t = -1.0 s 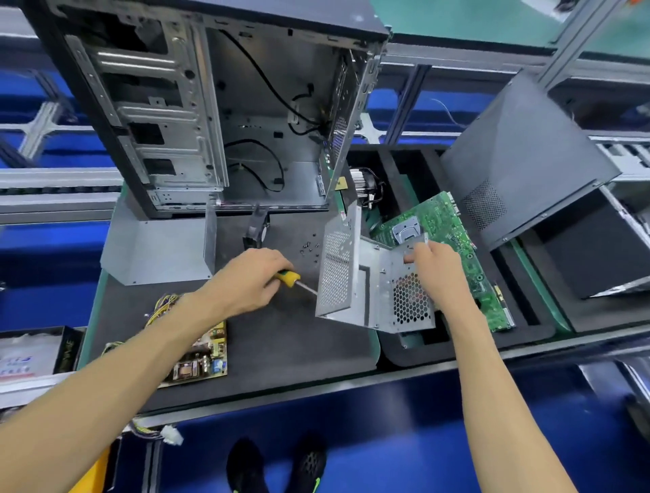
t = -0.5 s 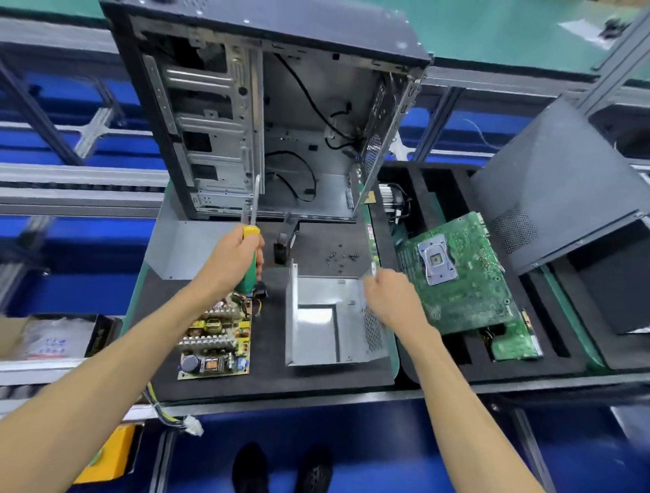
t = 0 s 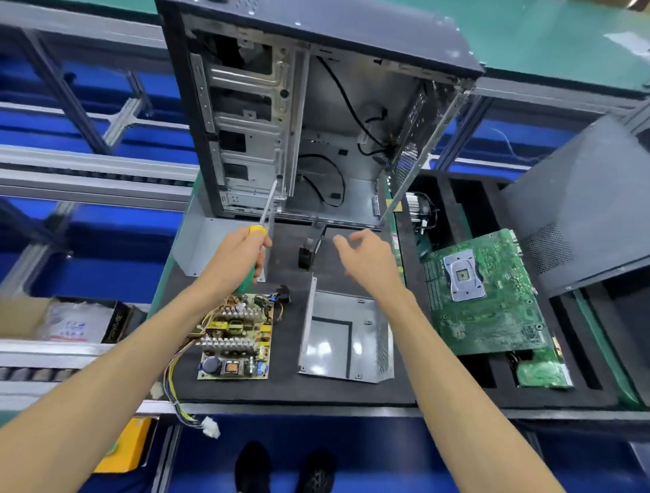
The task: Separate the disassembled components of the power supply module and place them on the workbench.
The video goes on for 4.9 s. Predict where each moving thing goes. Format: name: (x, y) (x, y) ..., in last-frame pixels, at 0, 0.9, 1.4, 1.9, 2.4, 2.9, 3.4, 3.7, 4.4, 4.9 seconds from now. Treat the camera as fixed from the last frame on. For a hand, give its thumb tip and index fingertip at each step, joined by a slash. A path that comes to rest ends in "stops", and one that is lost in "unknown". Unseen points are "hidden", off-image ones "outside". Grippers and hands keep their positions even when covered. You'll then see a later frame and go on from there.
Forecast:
perforated metal power supply housing: (345, 335) (345, 335) (345, 335) (344, 327) (347, 291) (343, 296) stops
green and yellow screwdriver: (257, 234) (253, 229) (271, 241) (299, 279) (298, 248) (296, 252) (296, 245) (294, 247) (295, 246) (290, 236)
power supply circuit board with wires: (238, 337) (238, 337) (238, 337) (238, 337) (238, 337) (238, 337) (238, 337) (238, 337) (236, 339) (221, 319)
small black cooling fan: (311, 247) (276, 251) (280, 243) stops
left hand: (260, 239)/(267, 247) (254, 234)/(265, 239) (289, 242)/(282, 253) (311, 302)/(301, 296) (321, 263)/(302, 259) (309, 273)/(296, 270) (300, 221)/(311, 243) (268, 236)/(274, 235) (232, 343)/(221, 307) (238, 301)/(185, 288)
right hand: (337, 236)/(352, 237) (276, 230)/(291, 232) (336, 230)/(336, 236) (387, 306)/(389, 312) (386, 271)/(391, 284) (379, 275)/(387, 288) (315, 241)/(315, 250) (282, 257)/(277, 268) (284, 263)/(283, 269) (281, 253)/(276, 256)

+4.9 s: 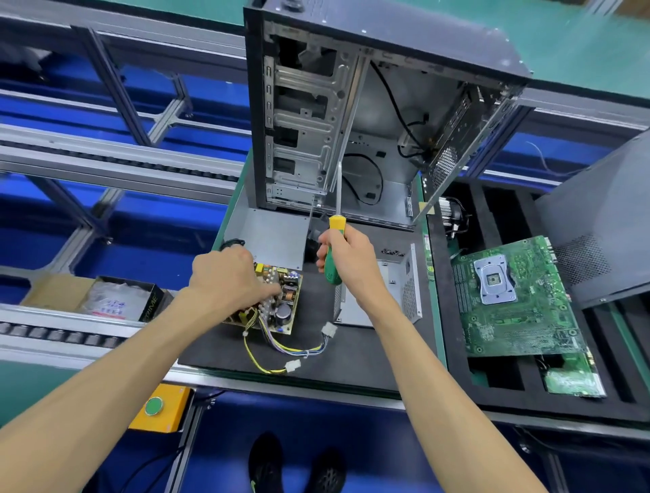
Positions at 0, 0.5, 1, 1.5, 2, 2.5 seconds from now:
green and yellow screwdriver: (337, 225) (337, 231) (349, 237) (374, 260) (375, 281) (87, 365)
power supply circuit board with wires: (264, 299) (274, 287) (280, 292) stops
left hand: (283, 282)/(237, 266) (288, 272)/(243, 256) (301, 274)/(254, 258) (307, 239)/(297, 246) (298, 270)/(300, 278) (46, 346)/(56, 349)
right hand: (327, 239)/(323, 242) (327, 243)/(323, 249) (339, 248)/(344, 260) (369, 260)/(375, 279) (373, 284)/(382, 307) (93, 393)/(106, 373)

